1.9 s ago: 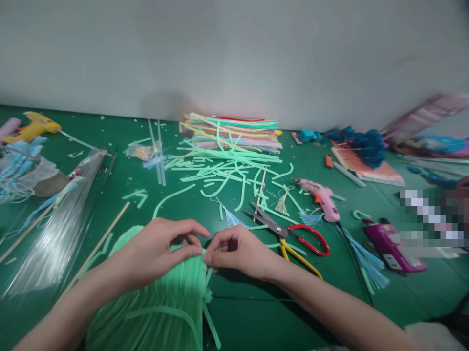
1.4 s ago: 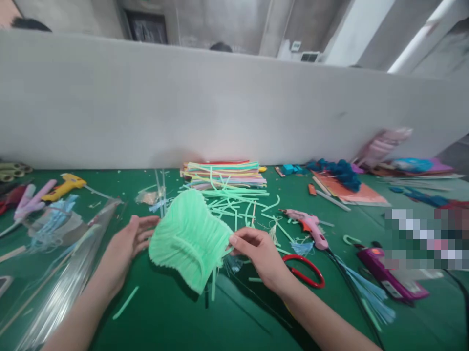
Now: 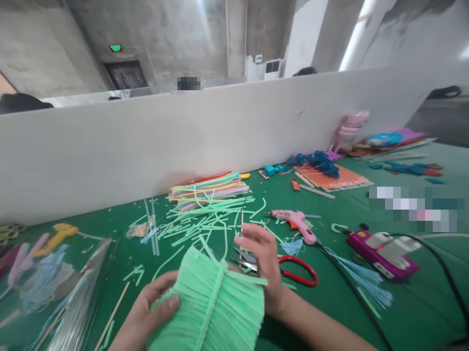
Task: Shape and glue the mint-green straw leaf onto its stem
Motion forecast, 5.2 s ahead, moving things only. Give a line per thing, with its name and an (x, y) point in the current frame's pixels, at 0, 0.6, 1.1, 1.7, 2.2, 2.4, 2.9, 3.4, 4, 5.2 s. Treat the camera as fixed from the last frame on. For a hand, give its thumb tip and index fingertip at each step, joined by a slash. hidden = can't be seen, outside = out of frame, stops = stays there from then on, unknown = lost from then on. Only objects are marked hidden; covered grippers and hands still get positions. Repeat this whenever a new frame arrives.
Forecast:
mint-green straw leaf with wire stem: (211, 307) (209, 307) (211, 321) (208, 321) (208, 347) outside outside outside outside outside
left hand: (180, 291)/(180, 272) (188, 288)/(185, 274) (198, 294)/(198, 282) (195, 294)/(197, 282) (196, 285)/(195, 286) (202, 305)/(201, 314) (204, 337)/outside outside outside outside
right hand: (233, 259)/(234, 242) (223, 274)/(223, 263) (217, 282)/(222, 274) (220, 268)/(223, 269) (214, 286)/(213, 291) (220, 315)/(225, 317) (240, 330)/(247, 343) outside outside outside

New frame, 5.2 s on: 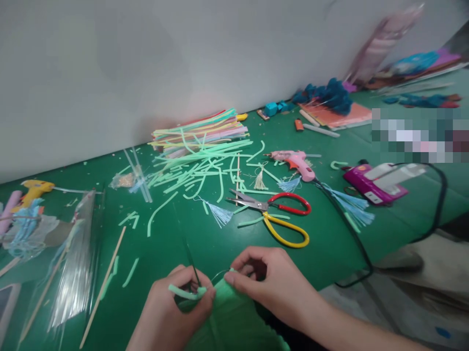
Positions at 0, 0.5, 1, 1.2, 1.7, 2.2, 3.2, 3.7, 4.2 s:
mint-green straw leaf with wire stem: (226, 324) (228, 323) (223, 301) (231, 305) (232, 302) (233, 309) (233, 306) (230, 313) (211, 237)
left hand: (212, 286)/(210, 296) (211, 287)/(209, 298) (164, 280)/(166, 261) (194, 276)/(206, 255) (209, 257)/(210, 261) (209, 270)/(213, 278) (208, 266)/(213, 273) (207, 270)/(210, 282) (159, 235)/(149, 213)
right hand: (225, 277)/(232, 277) (232, 251)/(238, 265) (227, 264)/(237, 272) (220, 263)/(226, 271) (216, 261)/(217, 262) (220, 272)/(215, 278) (217, 263)/(216, 274) (216, 268)/(213, 280) (226, 193)/(228, 201)

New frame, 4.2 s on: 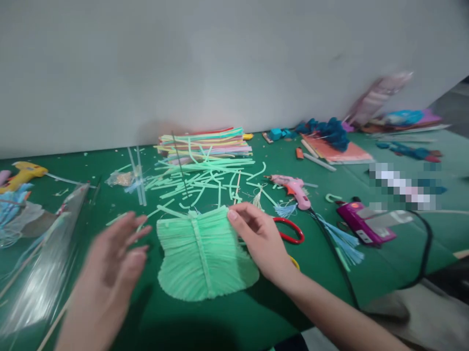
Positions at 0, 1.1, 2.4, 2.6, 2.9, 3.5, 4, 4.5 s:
mint-green straw leaf with wire stem: (204, 255) (201, 293) (200, 314) (213, 324) (228, 339) (220, 334) (226, 331) (226, 329)
left hand: (150, 243)/(144, 218) (190, 260)/(191, 254) (231, 282)/(226, 275) (237, 291)/(235, 285) (245, 306)/(245, 314) (230, 288)/(226, 302) (231, 287)/(222, 306) (229, 291)/(220, 307)
right hand: (226, 212)/(226, 219) (249, 216)/(250, 207) (214, 258)/(220, 264) (221, 271)/(227, 279) (229, 290)/(234, 295) (225, 278)/(224, 292) (227, 284)/(223, 290) (236, 286)/(233, 289)

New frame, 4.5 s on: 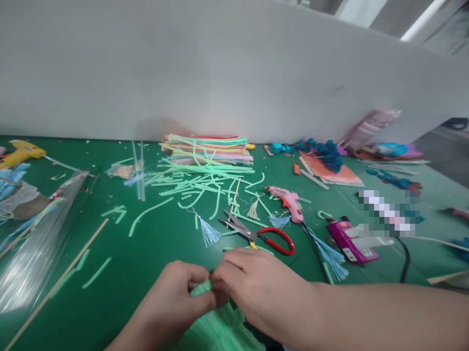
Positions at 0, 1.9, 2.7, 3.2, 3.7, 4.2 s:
mint-green straw leaf with wire stem: (216, 330) (193, 342) outside outside outside (194, 346)
right hand: (229, 288)/(225, 292) (218, 284)/(220, 292) (204, 291)/(207, 299) (210, 283)/(213, 290) (211, 287)/(215, 296) (222, 283)/(216, 293)

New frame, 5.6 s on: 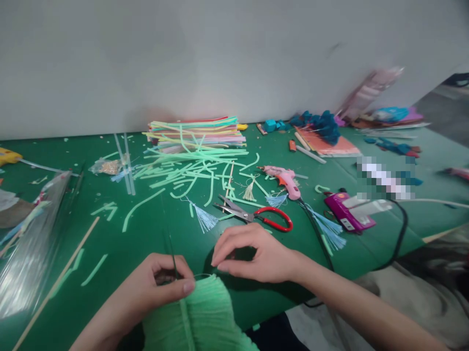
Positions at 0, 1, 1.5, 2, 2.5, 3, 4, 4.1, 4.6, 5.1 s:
mint-green straw leaf with wire stem: (193, 320) (195, 316) (197, 314) (198, 314) (197, 316) (197, 312) (197, 303) (199, 308) stops
pink hot glue gun: (284, 179) (284, 179) (284, 179) (284, 179) (284, 179) (284, 179) (277, 182) (265, 202) (248, 224) (247, 226)
left hand: (197, 284)/(190, 293) (201, 278)/(193, 290) (200, 279)/(195, 285) (200, 282)/(198, 287) (202, 279)/(196, 286) (203, 272)/(195, 285) (200, 273)/(190, 279) stops
right hand: (218, 272)/(212, 271) (219, 267)/(217, 275) (240, 240)/(233, 234) (214, 266)/(212, 278) (213, 275)/(222, 270) (218, 260)/(222, 262) (274, 198)/(291, 187) (264, 215)/(275, 202) (257, 230)/(257, 217) (257, 230)/(256, 220)

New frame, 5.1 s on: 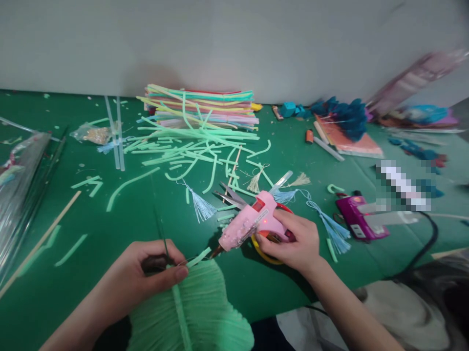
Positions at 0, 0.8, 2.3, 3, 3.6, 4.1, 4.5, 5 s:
mint-green straw leaf with wire stem: (185, 310) (184, 312) (184, 315) (178, 337) (177, 331) (178, 327) (178, 328) (177, 325)
pink hot glue gun: (251, 222) (250, 222) (277, 188) (280, 193) stops
left hand: (189, 267)/(179, 274) (188, 268)/(180, 274) (191, 274)/(181, 274) (193, 281)/(188, 278) (200, 278)/(199, 260) (206, 282)/(205, 281) (210, 283)/(204, 288) (207, 283)/(202, 290)
right hand: (261, 227)/(261, 216) (260, 228)/(261, 215) (273, 198)/(294, 186) (200, 270)/(216, 264) (202, 267)/(213, 266) (205, 285)/(213, 274) (211, 281)/(213, 279) (209, 272)/(215, 271)

